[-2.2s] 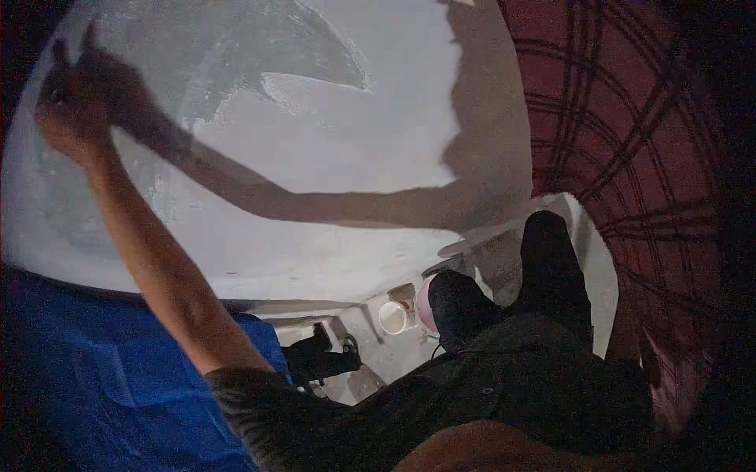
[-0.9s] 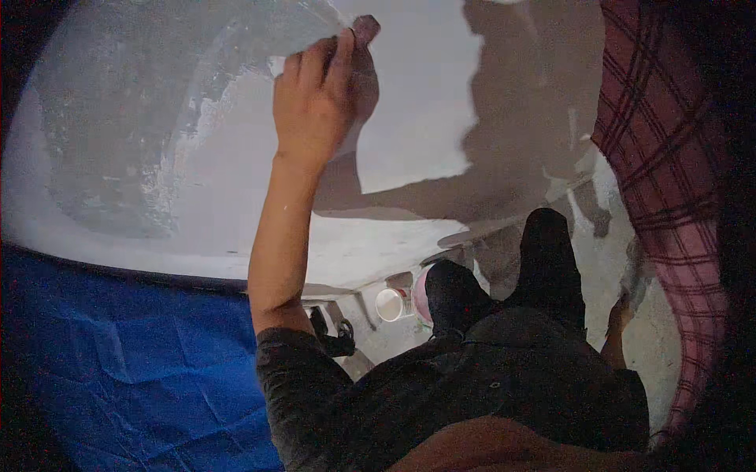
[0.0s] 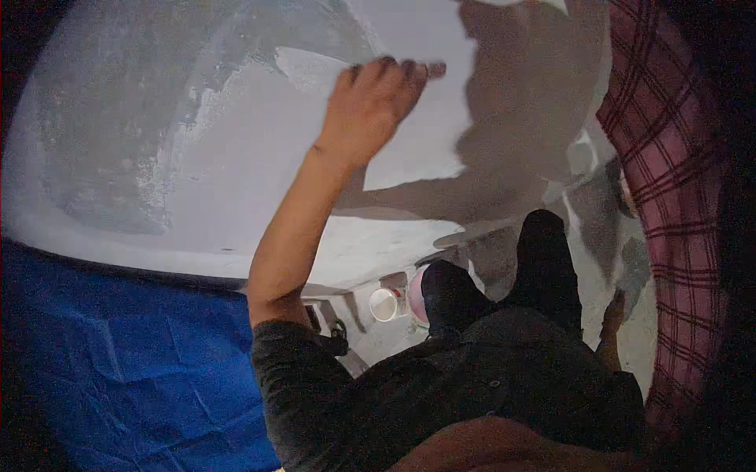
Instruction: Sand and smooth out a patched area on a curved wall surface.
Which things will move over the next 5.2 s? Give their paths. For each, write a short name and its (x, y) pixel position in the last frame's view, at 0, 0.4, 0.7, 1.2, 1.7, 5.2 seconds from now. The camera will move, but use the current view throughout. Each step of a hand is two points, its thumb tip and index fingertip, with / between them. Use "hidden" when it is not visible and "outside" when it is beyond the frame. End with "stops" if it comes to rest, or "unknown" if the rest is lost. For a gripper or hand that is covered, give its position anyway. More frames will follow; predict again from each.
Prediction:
folded maroon sandpaper: (419, 72) (424, 113) (427, 137) (359, 156) (356, 152) hidden
flat metal scraper blade: hidden hidden hidden hidden (589, 197) (301, 72)
left hand: (388, 90)/(409, 62) (313, 44)/(308, 9) (411, 153)/(422, 137) (338, 147)/(340, 125) (314, 154)/(337, 109) (71, 93)/(58, 99)
right hand: (612, 301)/(619, 287) (603, 303)/(609, 293) (610, 299)/(618, 286) (611, 290)/(618, 280) (578, 207)/(587, 193) (328, 104)/(301, 70)

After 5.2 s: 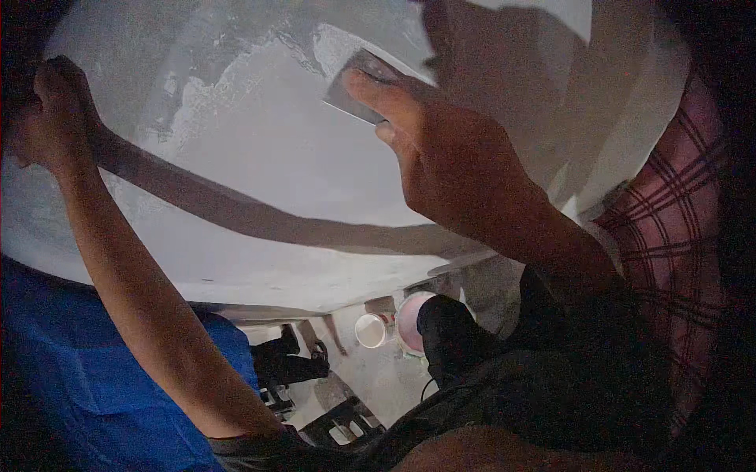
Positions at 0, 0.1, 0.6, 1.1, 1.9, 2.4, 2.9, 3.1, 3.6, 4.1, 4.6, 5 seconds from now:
flat metal scraper blade: (360, 87) (374, 103) (361, 89) (373, 104) (371, 109) (386, 110) (358, 89) (379, 112) (362, 93) (378, 105) (375, 108) (365, 89)
right hand: (389, 137)/(362, 84) (399, 146)/(371, 94) (391, 135)/(353, 80) (403, 143)/(366, 98) (403, 149)/(368, 104) (409, 156)/(386, 103) (395, 136)/(362, 87) (396, 148)/(367, 92) (396, 143)/(363, 91) (410, 150)/(375, 106) (407, 153)/(374, 108) (397, 132)/(360, 85)

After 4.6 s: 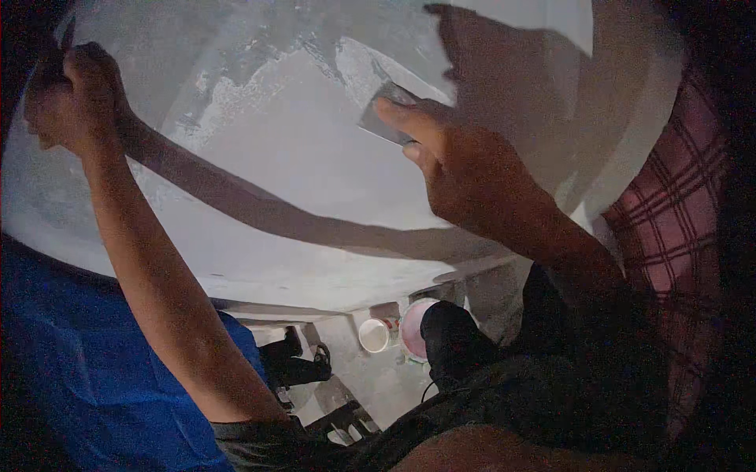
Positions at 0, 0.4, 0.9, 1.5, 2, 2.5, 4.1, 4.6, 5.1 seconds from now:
flat metal scraper blade: (391, 113) (383, 96) (380, 98) (397, 106) (373, 105) (392, 112) (363, 79) (379, 97) (374, 97)
right hand: (419, 155)/(390, 113) (410, 135)/(378, 92) (405, 139)/(374, 94) (422, 143)/(393, 97) (394, 142)/(366, 100) (412, 148)/(386, 107) (391, 131)/(363, 85) (400, 137)/(372, 96) (401, 131)/(372, 92)

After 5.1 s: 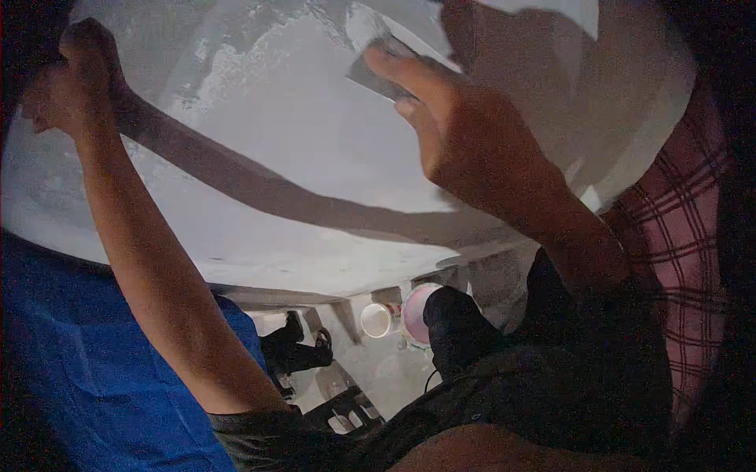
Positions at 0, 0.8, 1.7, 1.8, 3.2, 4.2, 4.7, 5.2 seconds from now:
flat metal scraper blade: (380, 68) (389, 77) (391, 76) (392, 74) (369, 63) (378, 73) (346, 66) (340, 53)
right hand: (410, 107)/(378, 64) (419, 120)/(390, 77) (413, 115)/(384, 67) (414, 114)/(386, 67) (400, 106)/(365, 59) (399, 110)/(367, 66) (374, 107)/(340, 61) (378, 99)/(336, 52)

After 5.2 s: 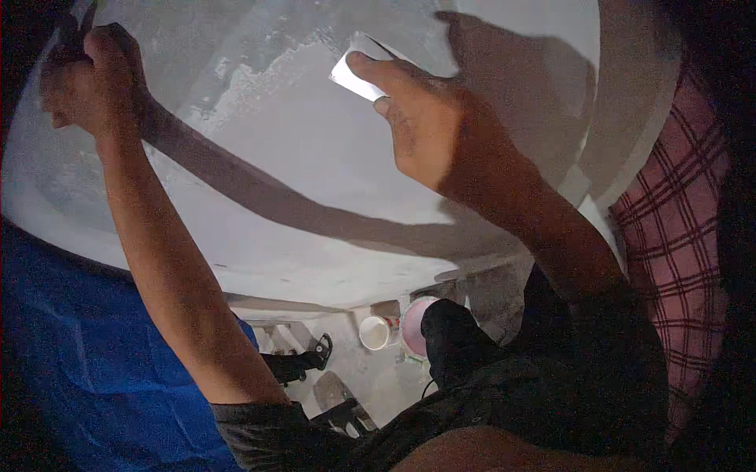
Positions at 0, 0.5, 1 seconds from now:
flat metal scraper blade: (364, 68) (401, 102) hidden
right hand: (396, 113)/(360, 67) (422, 138)/(401, 100) (575, 246)/(576, 228)

